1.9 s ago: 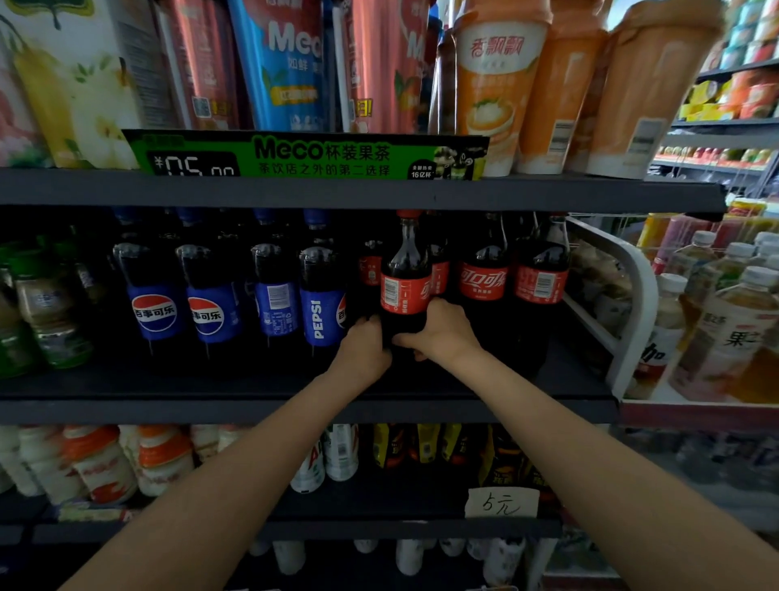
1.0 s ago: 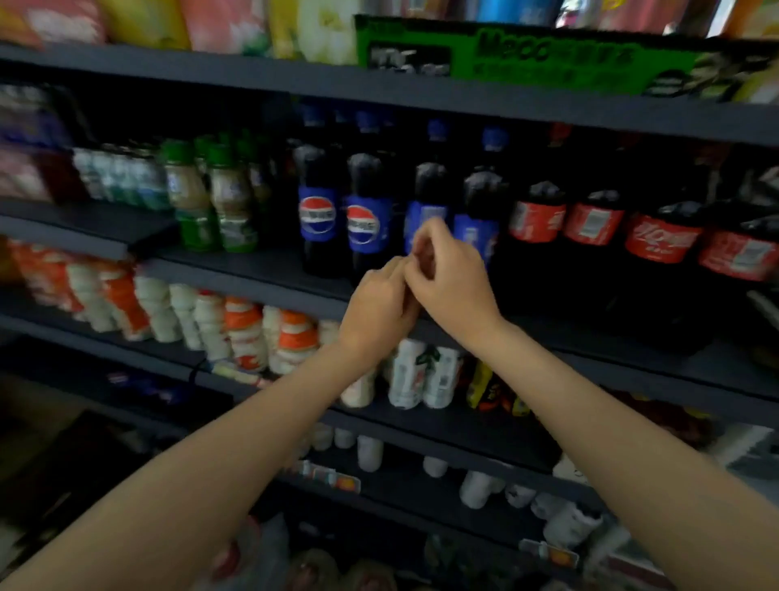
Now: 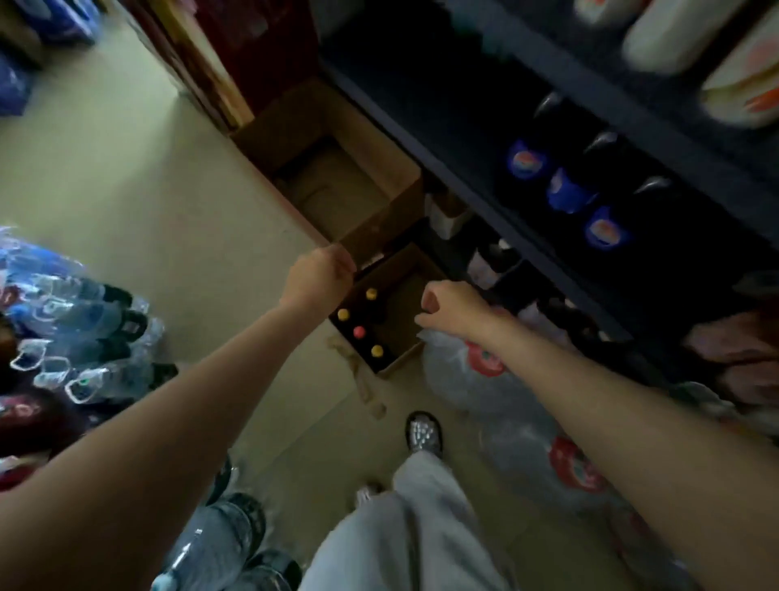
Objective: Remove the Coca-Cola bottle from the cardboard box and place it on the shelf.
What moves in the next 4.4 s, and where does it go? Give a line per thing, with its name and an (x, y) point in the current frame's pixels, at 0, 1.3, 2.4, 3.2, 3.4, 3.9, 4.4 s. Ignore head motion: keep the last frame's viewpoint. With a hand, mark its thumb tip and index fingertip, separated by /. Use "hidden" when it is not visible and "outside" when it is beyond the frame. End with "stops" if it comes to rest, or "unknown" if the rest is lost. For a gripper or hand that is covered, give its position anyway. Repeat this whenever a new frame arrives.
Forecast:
red-capped Coca-Cola bottle: (363, 340) (385, 269) hidden hidden hidden hidden hidden
yellow-capped Coca-Cola bottle: (380, 357) (434, 246) hidden hidden hidden hidden hidden
left hand: (340, 275)/(357, 278) (404, 255)/(400, 230) unknown
right hand: (414, 318)/(423, 310) (432, 233)/(444, 211) unknown

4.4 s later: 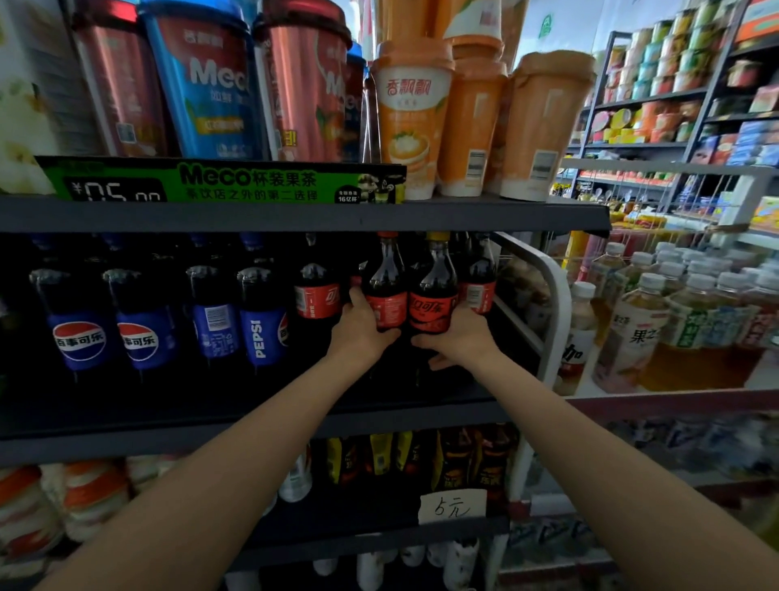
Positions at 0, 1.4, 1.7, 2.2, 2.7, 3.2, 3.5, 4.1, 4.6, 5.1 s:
yellow-capped Coca-Cola bottle: outside outside outside outside outside outside outside outside outside (110, 429)
left hand: (399, 332)/(364, 289) (299, 348)/(301, 333) outside outside outside outside outside outside outside (17, 300)/(14, 289)
right hand: (409, 344)/(431, 319) (315, 325)/(319, 345) outside outside outside outside outside outside outside (81, 323)/(109, 325)

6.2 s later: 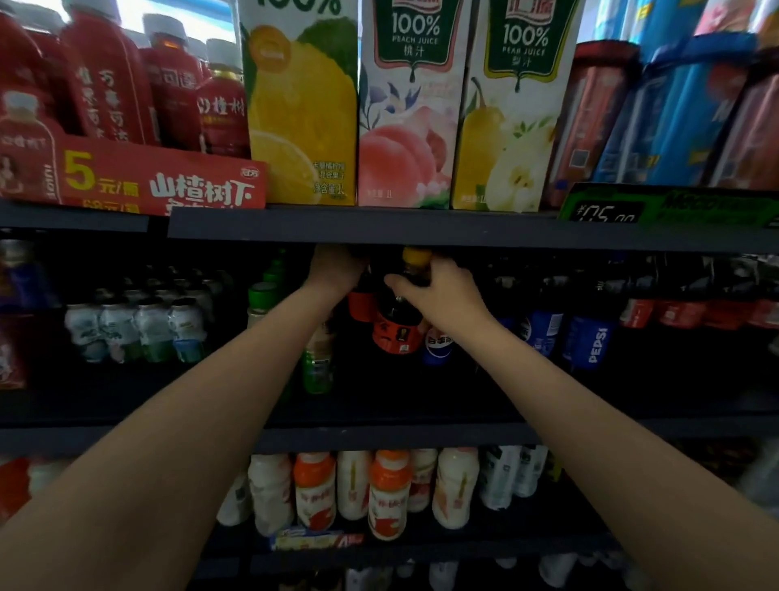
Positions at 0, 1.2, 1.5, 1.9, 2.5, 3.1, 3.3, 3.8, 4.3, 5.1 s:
yellow-capped Coca-Cola bottle: (363, 305) hidden hidden (379, 302) (378, 298) (361, 312) (363, 315) (371, 313) (372, 312) (373, 298)
yellow-capped Coca-Cola bottle: (398, 334) (384, 317) (362, 324) (330, 326) (313, 327) stops
left hand: (372, 250)/(363, 237) (392, 373)/(365, 340) (371, 367)/(345, 344) (345, 367)/(314, 345) (327, 371)/(301, 342) stops
right hand: (387, 269)/(403, 274) (392, 382)/(395, 369) (353, 388)/(371, 365) (384, 334)/(391, 307) (355, 349)/(394, 332) (339, 370)/(375, 348) (335, 373)/(371, 348) (347, 369)/(387, 349) (343, 369)/(385, 351) (355, 355)/(390, 339)

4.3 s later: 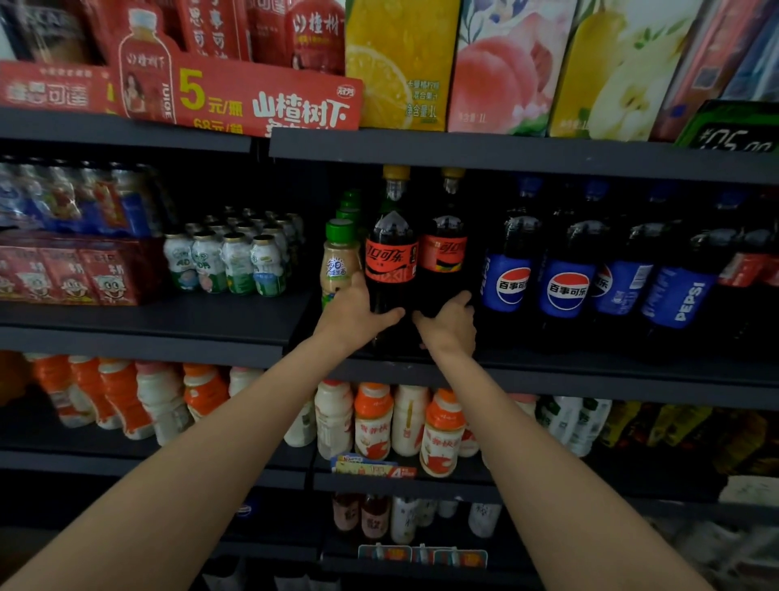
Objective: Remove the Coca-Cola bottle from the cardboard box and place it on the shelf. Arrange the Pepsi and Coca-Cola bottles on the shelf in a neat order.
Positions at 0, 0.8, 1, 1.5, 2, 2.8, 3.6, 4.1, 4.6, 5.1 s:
yellow-capped Coca-Cola bottle: (391, 262) (391, 262) (392, 263) (430, 262) (443, 255) (438, 249) stops
blue-label Pepsi bottle: (508, 283) (508, 283) (508, 283) (508, 283) (508, 283) (508, 283) (476, 287) (462, 290) (464, 291) (477, 287)
left hand: (402, 308)/(374, 276) (402, 309)/(375, 278) (400, 308)/(375, 277) (435, 307)/(409, 284) (441, 304)/(413, 285) (437, 287)/(435, 286) (490, 309)/(456, 287) (477, 315)/(452, 279) (476, 319)/(448, 282) (489, 312)/(457, 284)
right hand: (410, 310)/(451, 297) (421, 299)/(455, 286) (419, 298)/(456, 286) (438, 328)/(437, 317) (437, 318)/(451, 304) (449, 309)/(464, 303) (475, 330)/(483, 312) (490, 299)/(517, 272) (487, 295)/(516, 285) (496, 326)/(493, 310)

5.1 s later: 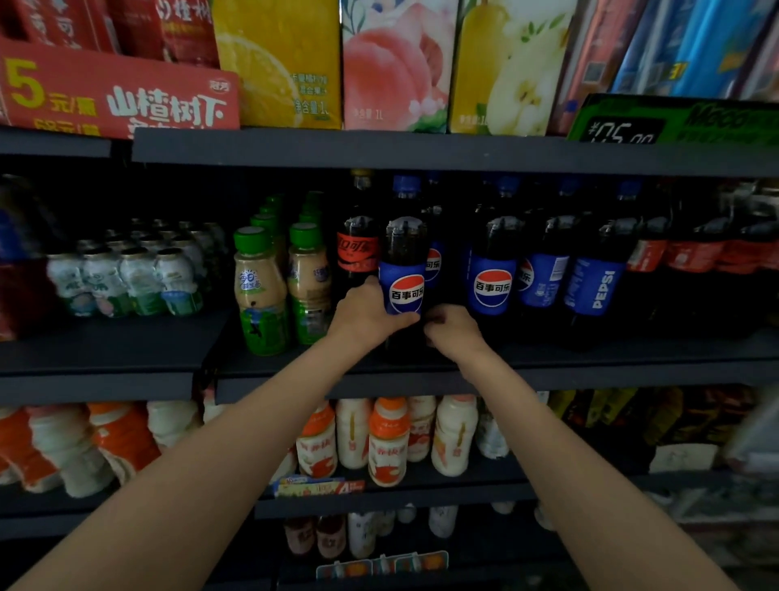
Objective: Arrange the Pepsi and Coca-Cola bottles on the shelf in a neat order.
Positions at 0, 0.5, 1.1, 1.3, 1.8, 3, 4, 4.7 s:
blue-label Pepsi bottle: (403, 290) (426, 280) stops
blue-label Pepsi bottle: (492, 286) (492, 286) (490, 286) (481, 288) (461, 301) (439, 306) (479, 285) (476, 275)
blue-label Pepsi bottle: hidden hidden hidden hidden (502, 258) (480, 263) hidden hidden
left hand: (417, 314)/(385, 287) (437, 302)/(405, 283) (452, 311)/(446, 285) (483, 307)/(456, 283) (484, 310)/(443, 284) (460, 315)/(431, 281) (498, 296)/(458, 282) (470, 318)/(469, 306)
right hand: (429, 327)/(427, 311) (423, 328)/(439, 320) (469, 317)/(500, 298) (465, 318)/(490, 300) (483, 335)/(469, 315) (452, 289)/(486, 280) (476, 325)/(482, 309) (487, 308)/(503, 289)

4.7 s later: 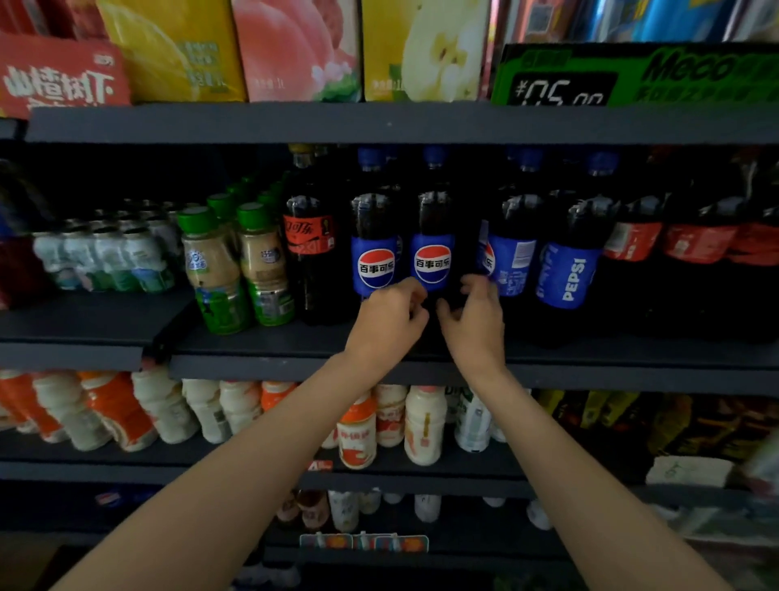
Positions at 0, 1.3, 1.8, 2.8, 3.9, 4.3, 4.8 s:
blue-label Pepsi bottle: (432, 261) (432, 261) (432, 261) (432, 261) (435, 262) (446, 262) (448, 262)
blue-label Pepsi bottle: (506, 264) (483, 271) (486, 266) (486, 265) (494, 263) (499, 263) (503, 262)
left hand: (418, 307)/(421, 294) (475, 299)/(456, 282) (490, 295)/(468, 284) (480, 297)/(461, 282) (448, 289)/(408, 280) (458, 291)/(419, 279) (429, 288)/(408, 292)
right hand: (443, 297)/(466, 277) (476, 308)/(494, 277) (462, 308)/(494, 267) (469, 308)/(492, 280) (467, 310)/(494, 285) (473, 312)/(499, 283) (483, 306)/(509, 277)

